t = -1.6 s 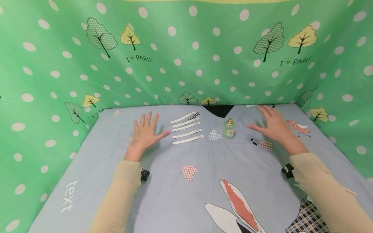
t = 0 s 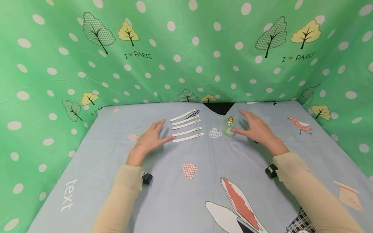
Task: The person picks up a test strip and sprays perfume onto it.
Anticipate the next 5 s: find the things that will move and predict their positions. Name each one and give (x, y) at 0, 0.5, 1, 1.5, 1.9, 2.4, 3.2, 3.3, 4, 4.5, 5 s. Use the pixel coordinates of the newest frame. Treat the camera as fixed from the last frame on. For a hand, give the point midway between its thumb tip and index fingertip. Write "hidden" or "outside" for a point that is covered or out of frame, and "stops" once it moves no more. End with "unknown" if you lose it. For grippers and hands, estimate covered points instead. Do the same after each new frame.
green glass perfume bottle: (230, 126) (230, 126) (230, 126) (230, 125) (229, 125) (229, 124) (230, 125) (230, 125) (230, 126) (231, 124) (231, 117)
white paper test strip: (189, 138) (189, 138) (189, 138) (189, 138) (189, 138) (189, 138) (190, 136) (188, 135) (186, 129) (184, 124) (186, 120)
left hand: (167, 128) (169, 131) (171, 135) (174, 139) (173, 143) (172, 144) (171, 141) (171, 140) (168, 132) (165, 130) (168, 126)

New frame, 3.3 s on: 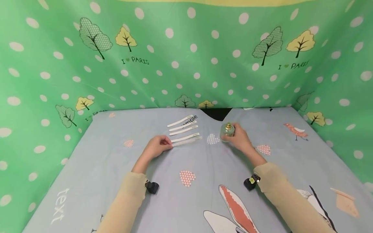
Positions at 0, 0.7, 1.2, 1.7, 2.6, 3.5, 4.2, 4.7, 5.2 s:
green glass perfume bottle: (227, 131) (228, 132) (229, 130) (229, 123) (227, 125) (220, 130) stops
white paper test strip: (186, 142) (184, 135) (182, 131) (184, 126) (187, 123) (190, 121) (192, 122) (190, 122) (185, 120)
left hand: (168, 146) (165, 139) (162, 137) (165, 132) (167, 129) (170, 127) (171, 127) (170, 127) (165, 126)
right hand: (226, 131) (226, 132) (225, 130) (226, 123) (226, 121) (215, 125) (212, 127) (213, 126) (214, 126)

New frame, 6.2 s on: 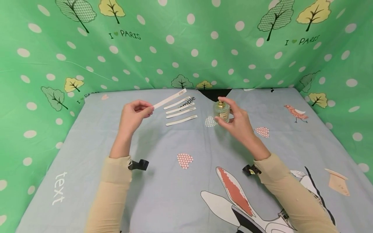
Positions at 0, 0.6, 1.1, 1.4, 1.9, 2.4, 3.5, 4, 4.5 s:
white paper test strip: (169, 100) (159, 96) (151, 96) (147, 95) (141, 96) (136, 99) (133, 110) (132, 112) (131, 113)
left hand: (149, 106) (140, 103) (132, 103) (128, 103) (122, 104) (118, 107) (116, 117) (115, 119) (112, 120)

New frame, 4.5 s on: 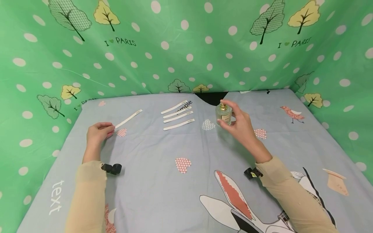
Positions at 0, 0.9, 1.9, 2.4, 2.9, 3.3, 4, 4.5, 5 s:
left hand: (109, 126) (112, 124) (123, 124) (132, 124) (141, 124) (147, 123) (156, 123) (160, 123) (163, 124)

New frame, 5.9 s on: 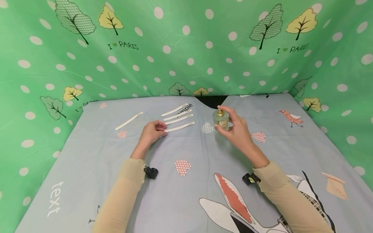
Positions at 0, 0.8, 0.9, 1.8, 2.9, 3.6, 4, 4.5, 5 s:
white paper test strip: (180, 127) (180, 127) (180, 127) (180, 125) (181, 115) (188, 115) (189, 115) (188, 115) (185, 114)
left hand: (163, 129) (164, 130) (164, 130) (164, 130) (162, 120) (168, 119) (170, 119) (168, 119) (165, 118)

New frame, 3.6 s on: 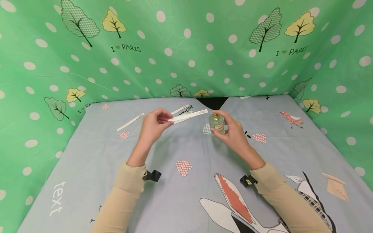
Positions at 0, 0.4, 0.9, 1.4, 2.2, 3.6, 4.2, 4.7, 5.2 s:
white paper test strip: (189, 116) (190, 116) (189, 116) (186, 115) (180, 113) (164, 114) (152, 115) (142, 116) (136, 121)
left hand: (169, 120) (171, 120) (169, 120) (167, 119) (161, 117) (144, 119) (133, 121) (123, 123) (118, 128)

